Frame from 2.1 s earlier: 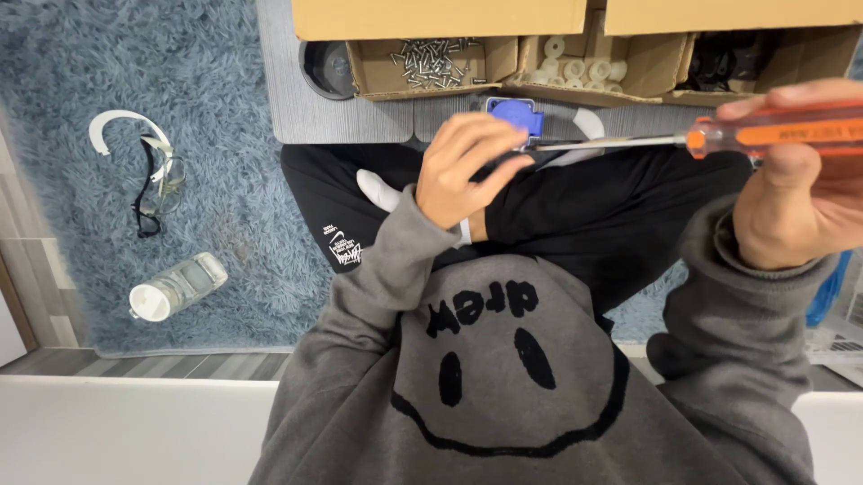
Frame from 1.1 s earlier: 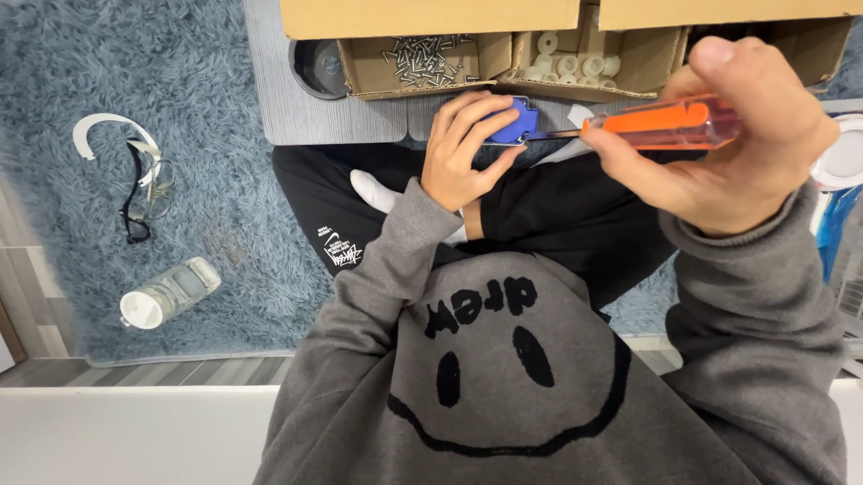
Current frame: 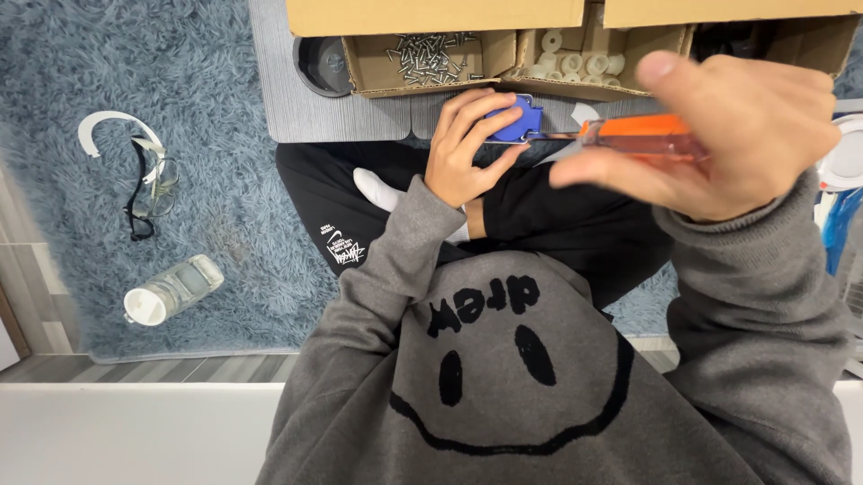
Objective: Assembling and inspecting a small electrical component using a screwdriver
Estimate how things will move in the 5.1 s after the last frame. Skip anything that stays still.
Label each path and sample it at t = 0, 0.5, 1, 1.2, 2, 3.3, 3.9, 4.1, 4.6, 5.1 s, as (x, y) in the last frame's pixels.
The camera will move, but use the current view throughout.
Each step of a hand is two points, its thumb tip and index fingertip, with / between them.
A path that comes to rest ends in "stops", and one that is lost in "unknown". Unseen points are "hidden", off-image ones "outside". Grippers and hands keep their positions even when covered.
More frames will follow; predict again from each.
orange-handled screwdriver: (614, 135) (601, 130) (602, 134) (607, 133) (603, 123) (592, 139) (586, 147) (591, 147) (598, 141) (667, 123)
right hand: (550, 170)/(654, 57) (596, 139)/(637, 61) (587, 158)/(630, 54) (644, 152)/(659, 35) (596, 161)/(631, 49) (586, 158)/(609, 82) (531, 174)/(598, 77) (606, 171)/(593, 89) (578, 128)/(640, 84) (708, 118)/(774, 81)

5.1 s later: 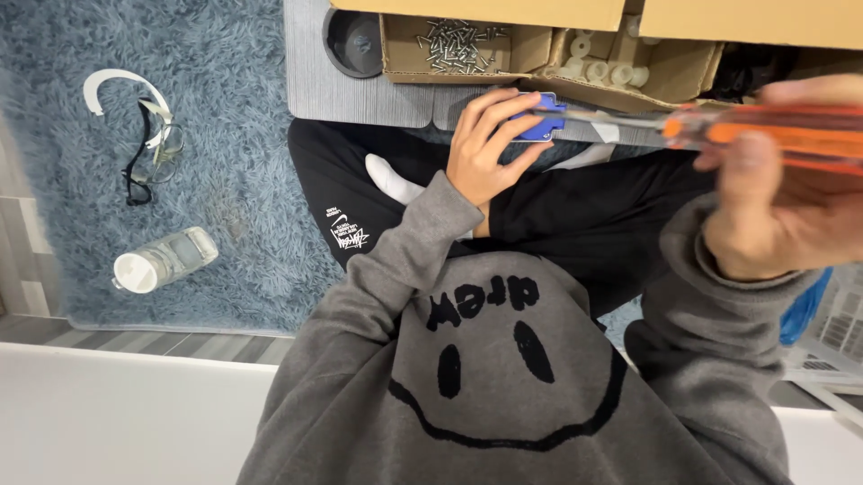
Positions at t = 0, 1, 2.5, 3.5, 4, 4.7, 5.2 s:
orange-handled screwdriver: (701, 129) (596, 64) (658, 169) (641, 176) (517, 187) (486, 94) (538, 83)
small silver screw: hidden (493, 36) (481, 146) (488, 175) (500, 170) (530, 158) (526, 163)
left hand: (552, 137)/(542, 110) (543, 150)/(529, 117) (488, 154)/(485, 141) (491, 180)/(487, 175) (516, 198)/(516, 152) (500, 108)/(462, 50) (550, 119)/(539, 51)
right hand: (744, 127)/(813, 97) (613, 76)/(656, 61) (716, 176)/(774, 170) (682, 180)/(754, 158) (515, 204)/(548, 151) (534, 136)/(547, 119) (530, 133)/(544, 118)

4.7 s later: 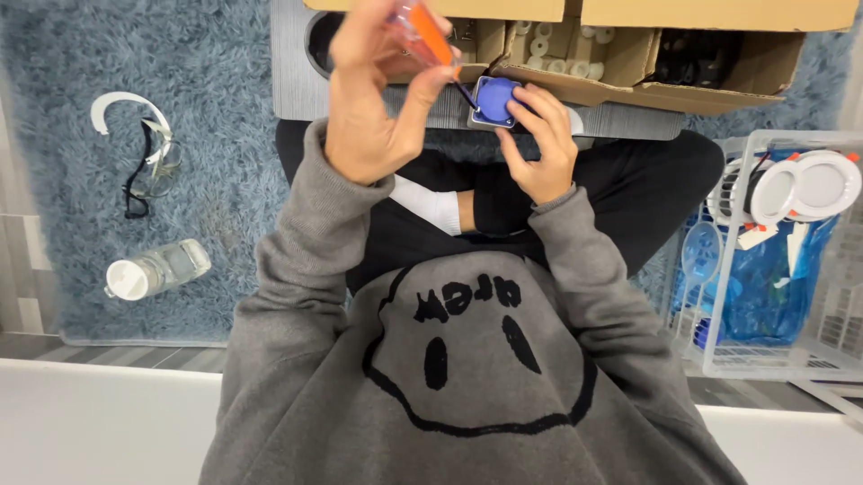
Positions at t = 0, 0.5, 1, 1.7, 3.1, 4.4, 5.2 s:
orange-handled screwdriver: (431, 48) (479, 41) (475, 52) (469, 50) (494, 63) (484, 76) (492, 60)
small silver screw: (477, 109) (469, 106) (460, 103) hidden hidden hidden hidden
left hand: (450, 68)/outside (497, 79)/(473, 5) (459, 43)/(496, 8) (492, 66)/(501, 1) (479, 62)/(517, 15) (501, 91)/(519, 24) (469, 54)/(518, 16)

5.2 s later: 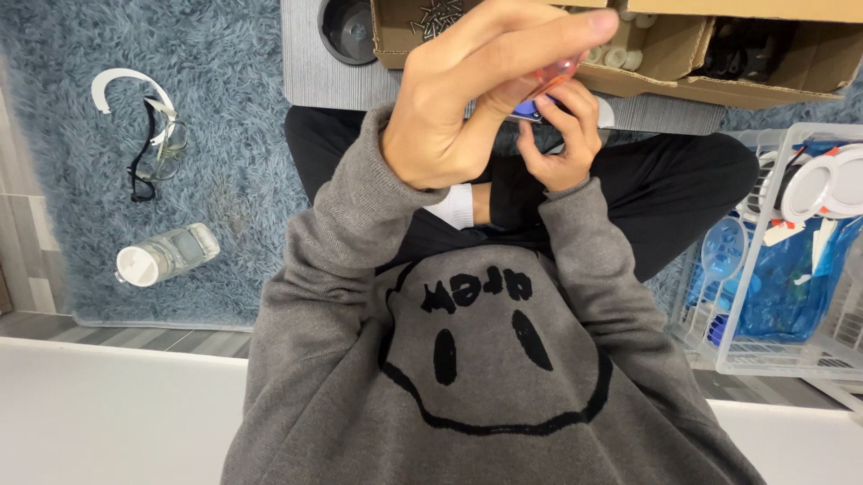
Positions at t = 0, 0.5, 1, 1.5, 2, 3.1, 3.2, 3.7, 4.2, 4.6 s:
orange-handled screwdriver: (553, 77) (571, 84) (548, 87) (558, 74) (561, 69) (546, 67) (531, 78) (562, 82) (546, 63) (548, 68)
blue-capped electrical socket: (527, 105) (523, 103) (520, 101) (511, 98) (532, 110) (526, 104) (511, 99) (508, 104) (527, 104) (526, 99)
left hand: (528, 69)/(588, 28) (549, 90)/(607, 40) (571, 100)/(597, 32) (562, 84)/(593, 26) (544, 75)/(587, 27) (535, 63)/(578, 27) (558, 76)/(578, 28) (547, 79)/(596, 29) (542, 88)/(586, 11) (539, 59)/(585, 5)
right hand: (526, 114)/(539, 99) (525, 116)/(541, 106) (527, 119)/(539, 104) (529, 116)/(540, 104) (525, 115)/(540, 101) (524, 116)/(537, 102) (523, 117)/(543, 118) (526, 120)/(540, 110) stops

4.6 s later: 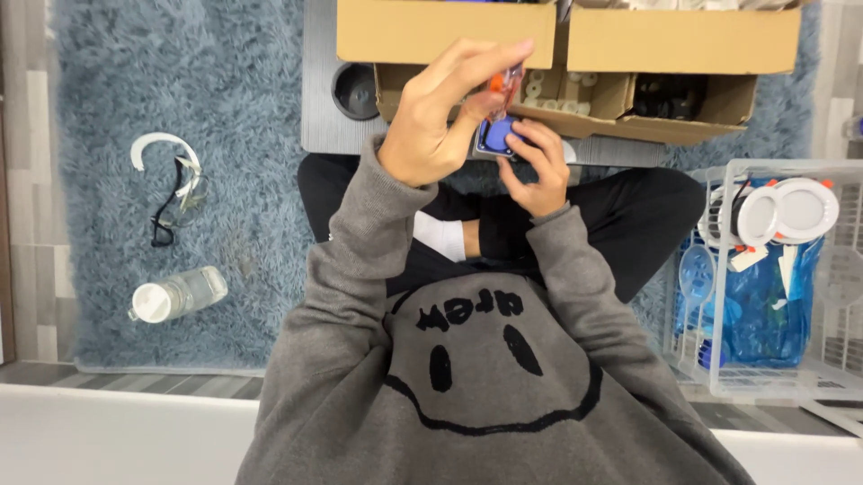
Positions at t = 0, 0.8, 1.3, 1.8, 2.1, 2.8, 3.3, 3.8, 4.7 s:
orange-handled screwdriver: (502, 92) (501, 112) (418, 68) (423, 72) (419, 73) (406, 162) (416, 172) (408, 165) (421, 94)
small silver screw: hidden hidden hidden hidden hidden (524, 140) (523, 172) (516, 169) (478, 109)
left hand: (496, 87)/(519, 47) (505, 116)/(516, 74) (435, 92)/(379, 60) (441, 83)/(401, 62) (437, 87)/(391, 66) (404, 193)/(294, 160) (410, 199)/(310, 155) (404, 189)/(302, 143) (446, 117)/(375, 52)
right hand: (501, 153)/(509, 138) (506, 154)/(509, 147) (502, 157)/(510, 143) (502, 156)/(510, 143) (503, 156)/(511, 142) (524, 176)/(534, 149) (524, 181)/(529, 174) (509, 181)/(516, 161) (487, 155)/(490, 164)

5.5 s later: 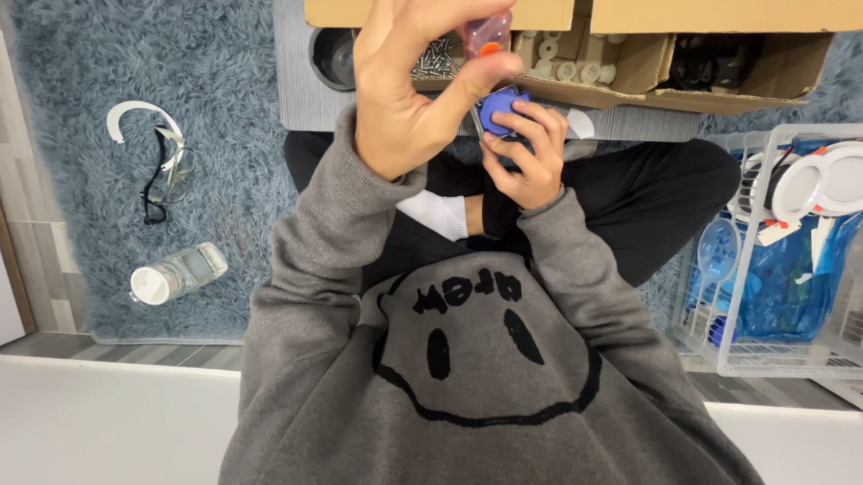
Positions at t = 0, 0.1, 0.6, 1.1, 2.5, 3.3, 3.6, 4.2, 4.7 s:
orange-handled screwdriver: (485, 40) (483, 36) (483, 51) (476, 57) (484, 63) (491, 64) (483, 68) (483, 48) (493, 54)
left hand: (511, 59)/(495, 7) (484, 42)/outside (465, 45)/outside (446, 53)/outside (476, 66)/(511, 20) (493, 83)/(510, 15) (502, 79)/(509, 15) (494, 68)/(493, 3) (489, 71)/(505, 9)

